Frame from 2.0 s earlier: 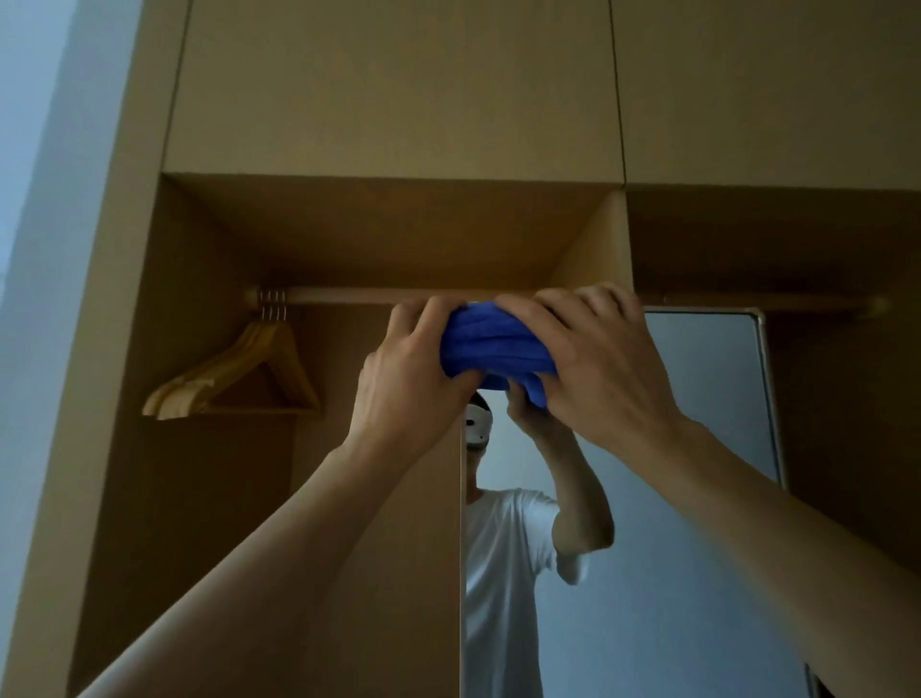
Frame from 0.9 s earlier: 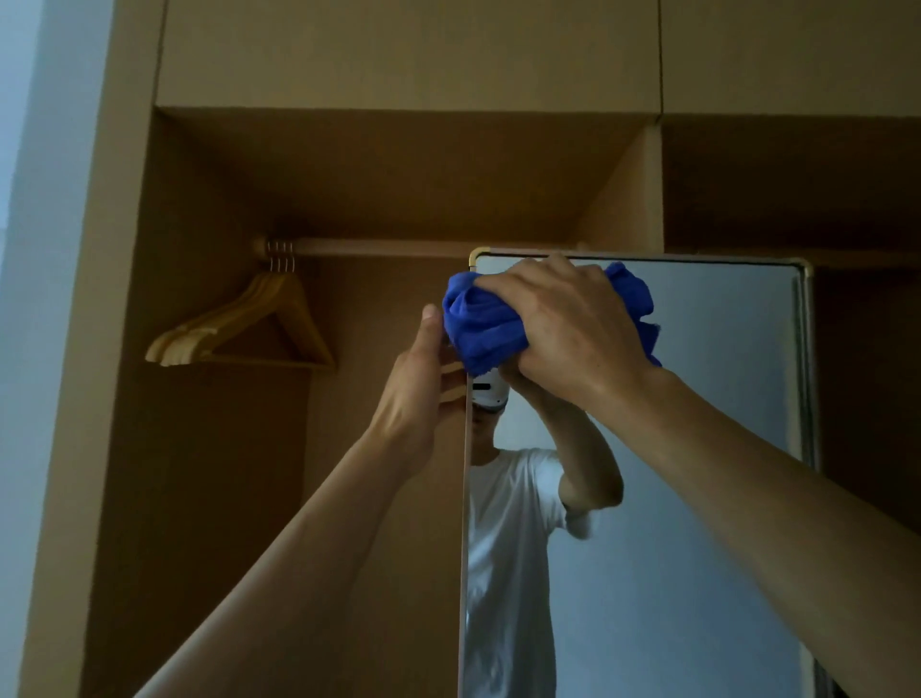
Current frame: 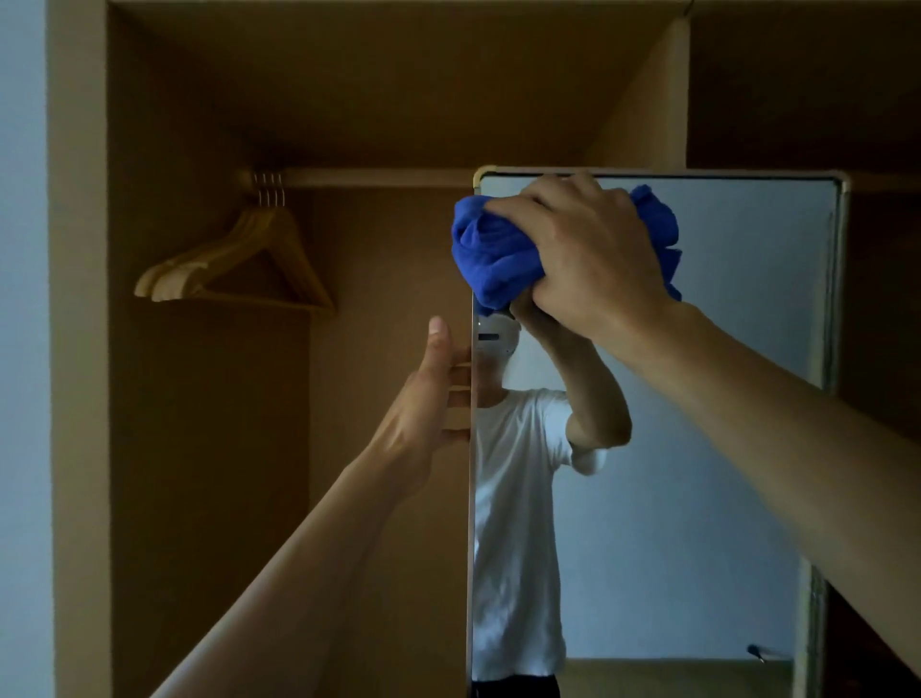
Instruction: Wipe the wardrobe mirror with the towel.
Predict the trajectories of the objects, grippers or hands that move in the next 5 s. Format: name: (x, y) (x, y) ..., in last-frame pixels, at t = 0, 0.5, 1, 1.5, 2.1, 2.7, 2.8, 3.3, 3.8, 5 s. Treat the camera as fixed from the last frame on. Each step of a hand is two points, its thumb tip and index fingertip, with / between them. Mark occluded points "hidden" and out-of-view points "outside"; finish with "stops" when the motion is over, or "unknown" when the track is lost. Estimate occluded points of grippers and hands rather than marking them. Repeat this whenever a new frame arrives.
blue towel: (564, 250) (557, 408) (555, 570) (540, 665) outside outside outside outside outside outside
left hand: (434, 315)/(501, 349) (436, 377)/(502, 396) (463, 514)/(486, 516) (463, 599)/(484, 611) (456, 640)/(481, 635) (465, 674)/(470, 635) (467, 680)/(471, 639) outside outside outside
right hand: (531, 261)/(499, 195) (522, 410)/(501, 357) (515, 568)/(493, 515) (505, 658)/(491, 614) outside outside outside outside outside outside

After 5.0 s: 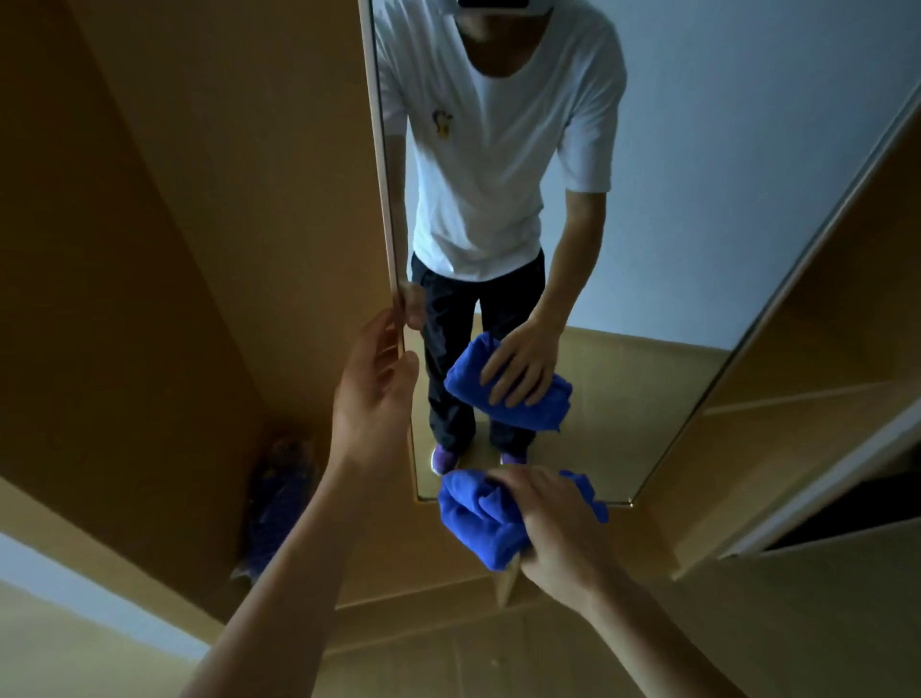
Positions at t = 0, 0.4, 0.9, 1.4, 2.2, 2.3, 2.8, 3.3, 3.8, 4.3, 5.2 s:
blue towel: (518, 514) (633, 287) outside outside hidden hidden hidden hidden hidden outside outside
left hand: (404, 362)/(405, 316) (494, 159)/(501, 72) outside unknown
right hand: (511, 533)/(485, 497) (620, 327)/(575, 236) outside unknown

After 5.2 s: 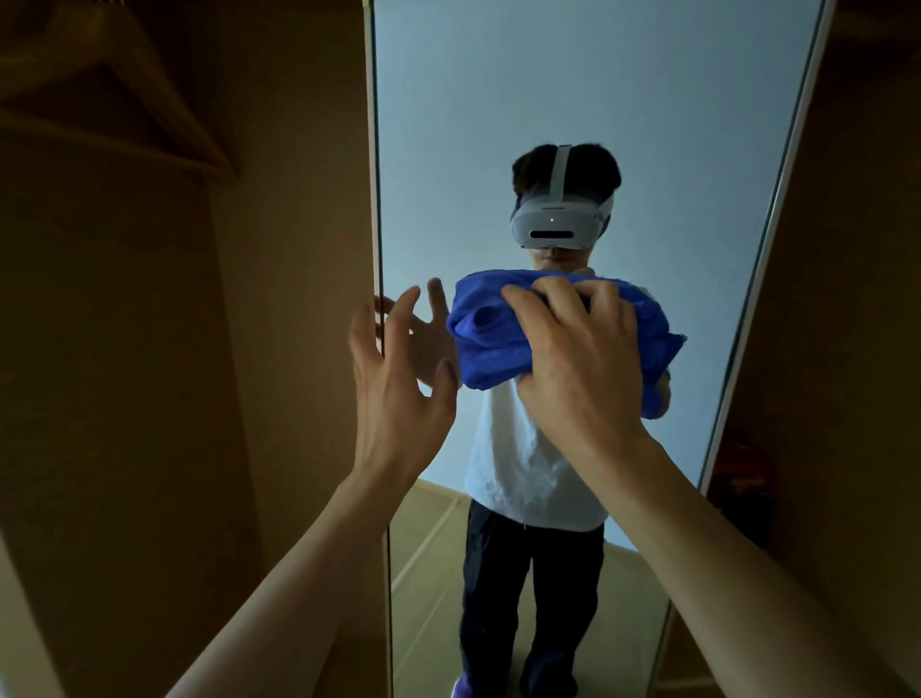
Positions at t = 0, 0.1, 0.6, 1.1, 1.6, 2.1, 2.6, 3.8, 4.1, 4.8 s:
blue towel: (558, 331) (558, 333) (553, 354) (536, 443) (522, 538) (514, 627) outside outside outside (575, 665)
left hand: (445, 366)/(419, 295) (445, 361)/(409, 294) (442, 361)/(409, 306) (413, 420)/(377, 365) (414, 546)/(378, 489) (420, 630)/(376, 567) (413, 645)/(369, 586) (424, 697)/(376, 635) (421, 667)/(376, 602) (427, 636)/(377, 554)
right hand: (544, 353)/(527, 292) (546, 353)/(525, 292) (532, 378)/(515, 313) (524, 458)/(502, 399) (506, 556)/(493, 498) (496, 634)/(485, 591) outside/(481, 676) outside outside (580, 697)/(532, 623)

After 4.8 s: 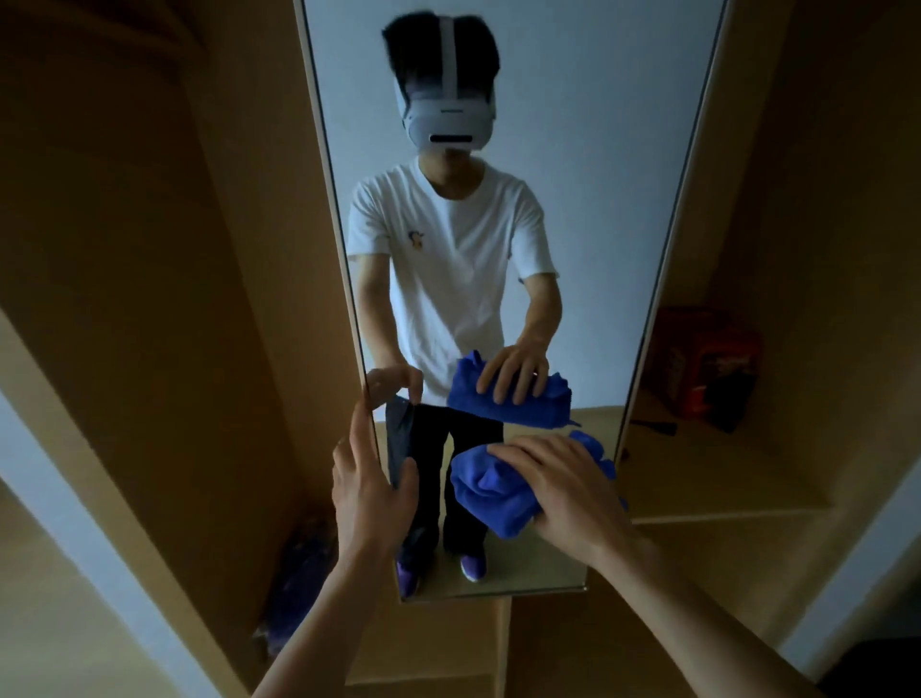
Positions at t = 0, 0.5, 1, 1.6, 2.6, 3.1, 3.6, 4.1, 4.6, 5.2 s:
blue towel: (531, 484) (554, 287) (613, 15) outside outside (617, 70) (593, 207) (566, 341) (556, 438) (552, 530)
left hand: (408, 464)/(362, 401) (526, 352)/(508, 235) (518, 89)/outside outside outside (543, 121)/(556, 33) (526, 243)/(536, 182) (525, 370)/(524, 322) (515, 468)/(518, 422) (521, 560)/(519, 515)
right hand: (533, 506)/(497, 454) (542, 302)/(502, 248) (575, 70)/outside outside outside (589, 117)/(585, 34) (579, 240)/(568, 172) (561, 358)/(551, 309) (557, 454)/(544, 410) (551, 542)/(541, 503)

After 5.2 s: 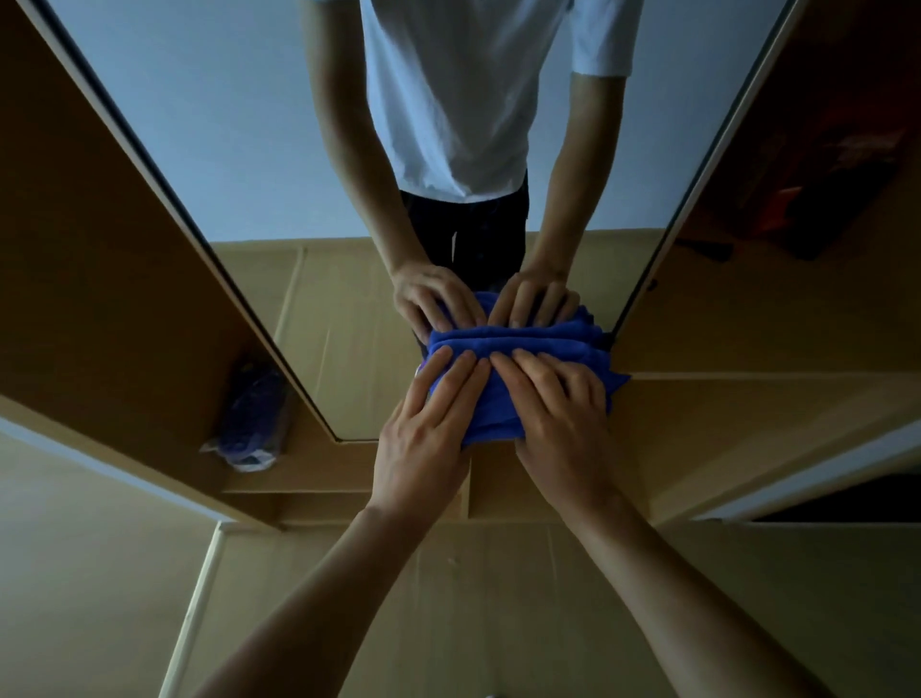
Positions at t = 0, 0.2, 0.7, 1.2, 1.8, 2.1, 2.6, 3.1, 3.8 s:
blue towel: (521, 389) (516, 415) (507, 452) (502, 494) (558, 436) (625, 322) hidden hidden hidden
left hand: (473, 423)/(474, 365) (470, 444)/(471, 390) (465, 481)/(470, 435) (458, 504)/(477, 460) (487, 466)/(514, 394) (525, 364)/(570, 260) unknown
right hand: (519, 401)/(509, 351) (516, 418)/(505, 379) (501, 458)/(497, 424) (498, 505)/(477, 468) (555, 472)/(531, 400) (620, 361)/(599, 268) unknown

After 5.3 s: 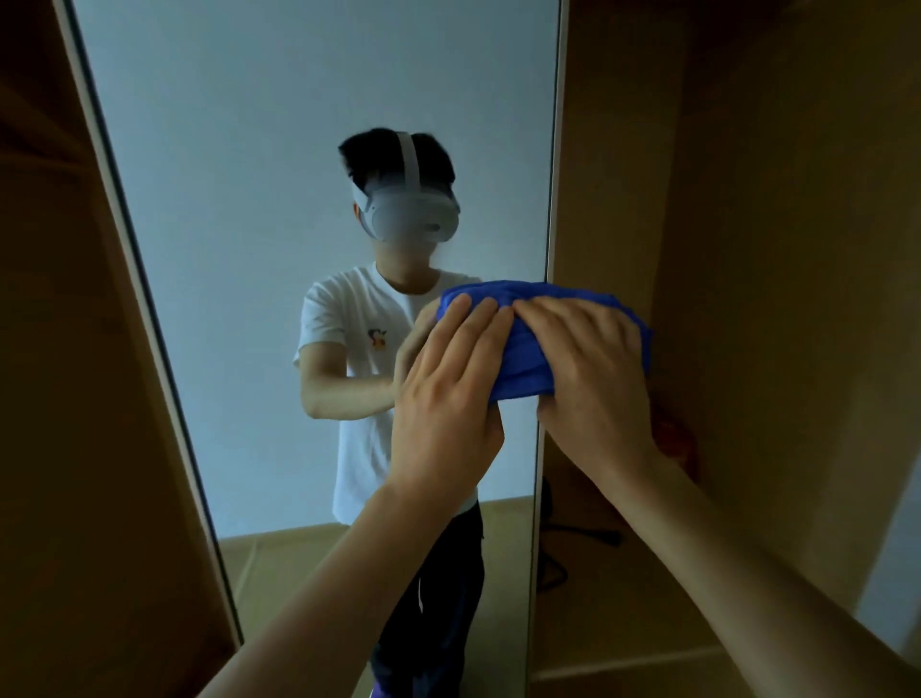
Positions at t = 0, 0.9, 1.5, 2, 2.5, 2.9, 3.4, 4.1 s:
blue towel: (541, 341) (534, 546) (530, 692) outside outside outside (463, 652) (362, 369)
left hand: (477, 382)/(494, 316) (486, 586)/(494, 526) outside/(491, 668) outside outside outside (428, 691)/(445, 619) (289, 404)/(312, 322)
right hand: (542, 374)/(528, 306) (534, 559)/(520, 507) outside/(516, 657) outside outside outside (468, 678)/(453, 610) (366, 402)/(350, 327)

